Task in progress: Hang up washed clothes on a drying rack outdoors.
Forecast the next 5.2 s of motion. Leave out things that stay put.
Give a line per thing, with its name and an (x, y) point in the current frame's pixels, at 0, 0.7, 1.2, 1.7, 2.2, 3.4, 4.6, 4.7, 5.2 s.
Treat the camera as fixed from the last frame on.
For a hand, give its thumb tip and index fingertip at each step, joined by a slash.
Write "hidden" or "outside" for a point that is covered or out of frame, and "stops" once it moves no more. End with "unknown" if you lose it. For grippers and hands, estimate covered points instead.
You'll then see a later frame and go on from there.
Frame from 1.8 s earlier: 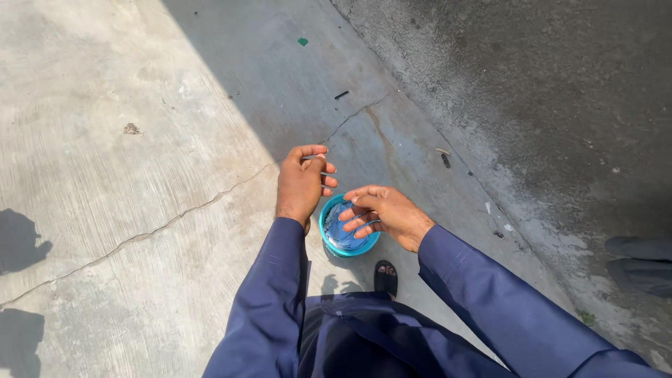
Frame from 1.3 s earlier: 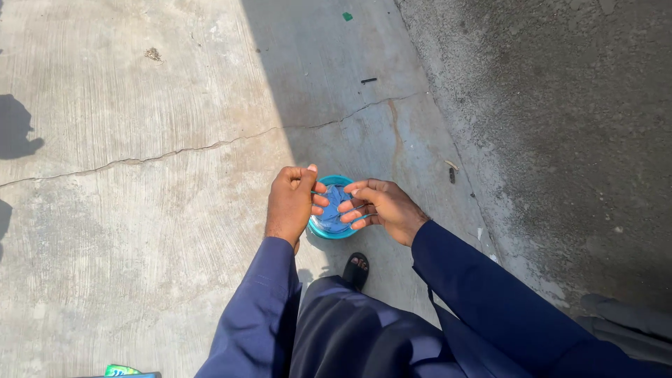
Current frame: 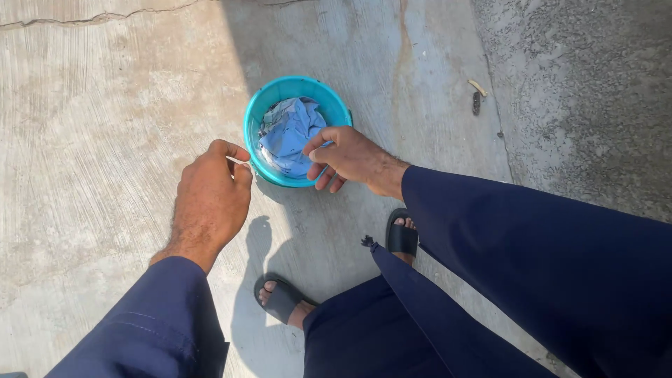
light blue patterned shirt: (291, 136) (291, 136) (291, 136) (270, 157) (275, 144) (425, 67) hidden hidden hidden
left hand: (241, 167)/(239, 160) (275, 172)/(267, 160) (296, 192)/(289, 167) (288, 204)/(278, 203) (247, 130)/(260, 135) unknown
right hand: (313, 153)/(309, 156) (300, 167)/(297, 163) (295, 176)/(295, 166) (295, 178)/(295, 171) (288, 157)/(294, 141) unknown

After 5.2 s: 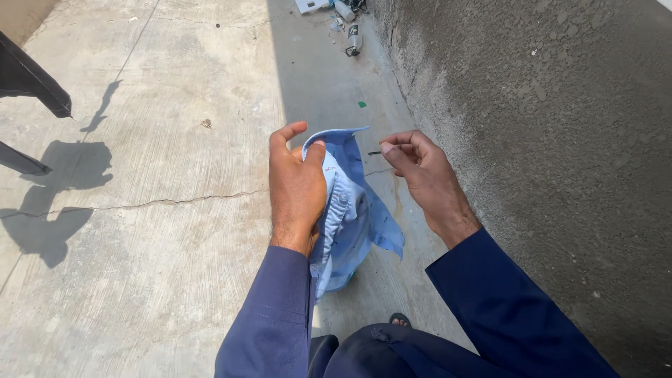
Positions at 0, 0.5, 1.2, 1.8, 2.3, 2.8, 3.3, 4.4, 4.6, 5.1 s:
light blue patterned shirt: (346, 210) (347, 177) (320, 211) (256, 284) (105, 377) outside outside hidden hidden hidden
left hand: (320, 146)/(314, 132) (323, 145)/(321, 100) (258, 181)/(248, 185) (160, 276)/(163, 245) outside outside unknown
right hand: (387, 150)/(386, 149) (372, 166)/(365, 165) (329, 190)/(324, 185) (240, 246)/(223, 239) (100, 312)/(85, 315) outside outside outside outside unknown

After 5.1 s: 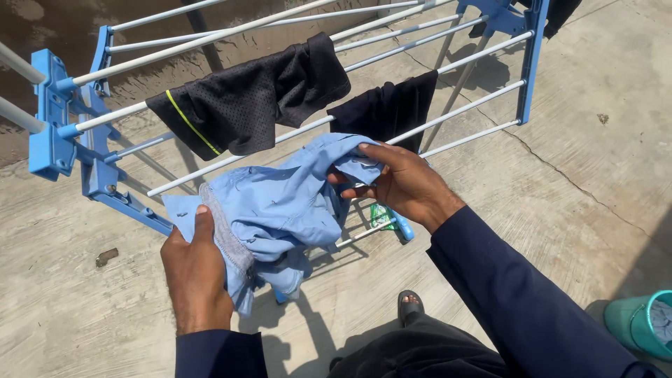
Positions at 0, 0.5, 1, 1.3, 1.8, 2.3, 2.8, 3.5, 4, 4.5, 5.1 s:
light blue patterned shirt: (271, 215) (270, 222) (266, 216) (269, 215) (255, 219) (252, 216) (263, 226) (260, 226) (265, 240) (280, 235) (293, 241)
left hand: (202, 209)/(215, 208) (199, 203)/(214, 192) (187, 204)/(200, 193) (197, 193)/(209, 191) (179, 188)/(193, 176) (172, 179)/(189, 178) (195, 204)/(210, 203) (176, 199)/(177, 194) (199, 225)/(162, 209) (226, 220)/(216, 211) (249, 223)/(239, 222)
right hand: (360, 147)/(342, 147) (332, 128)/(322, 144) (322, 138)/(320, 151) (298, 156)/(302, 164) (313, 138)/(312, 149) (318, 134)/(320, 157) (320, 143)/(324, 162) (328, 135)/(321, 138) (342, 152)/(331, 165) (327, 194)/(334, 206) (327, 180)/(317, 174)

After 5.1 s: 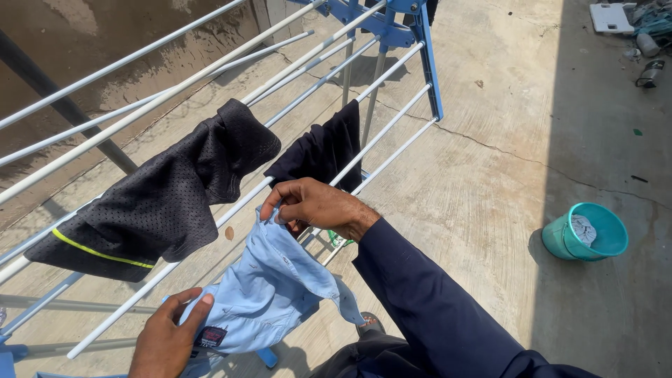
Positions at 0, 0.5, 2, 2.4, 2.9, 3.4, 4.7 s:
light blue patterned shirt: (262, 294) (240, 289) (273, 276) (284, 271) (284, 271) (284, 271) hidden
left hand: (209, 298)/(196, 301) (179, 308)/(159, 304) (257, 262)/(252, 247) (259, 245)/(259, 240) (308, 199)/(309, 197) (315, 166)/(331, 166) (452, 167)/(446, 169)
right hand: (279, 227)/(266, 225) (288, 190)/(280, 195) (310, 203)/(320, 196) (339, 175)/(334, 180) (345, 201)/(337, 207) (404, 200)/(387, 202) (539, 255)/(521, 251)

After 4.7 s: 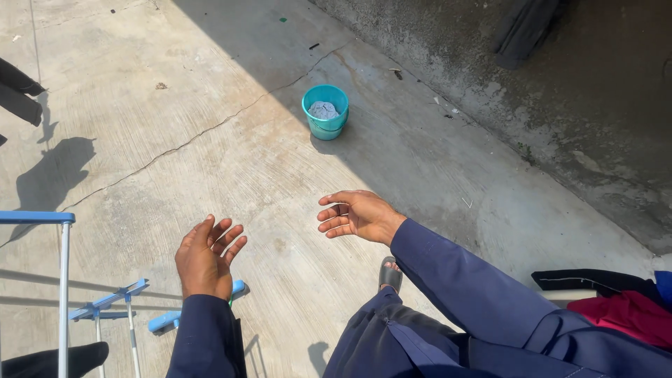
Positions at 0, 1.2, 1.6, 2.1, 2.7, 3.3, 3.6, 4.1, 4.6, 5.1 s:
left hand: (211, 220)/(211, 222) (263, 67)/(274, 72) (261, 11)/(271, 18) outside outside outside outside outside outside outside
right hand: (330, 196)/(321, 203) (350, 94)/(341, 104) (332, 15)/(323, 26) outside outside outside outside outside outside outside

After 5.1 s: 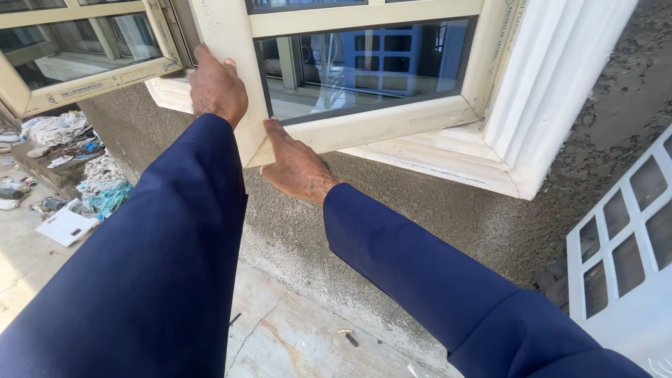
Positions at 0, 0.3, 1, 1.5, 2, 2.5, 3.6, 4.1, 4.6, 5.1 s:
cream-framed glass window sash: (355, 67) (373, 60) (224, 49) stops
cream-framed glass window sash: (84, 50) (84, 50) (84, 50) (84, 50) (84, 50) (84, 50) (87, 36) (147, 40) (231, 48) (268, 58)
left hand: (229, 62)/(208, 48) (245, 76)/(211, 48) (110, 100)/(59, 60) outside outside outside (61, 1)/outside (122, 12)/outside (173, 12)/outside (242, 30)/(246, 21)
right hand: (268, 170)/(273, 120) (270, 155)/(275, 112) (183, 191)/(178, 189) outside/(3, 179) outside outside/(39, 86) (81, 49)/(129, 39) (112, 46)/(142, 38) (215, 47)/(242, 47) (250, 68)/(271, 57)

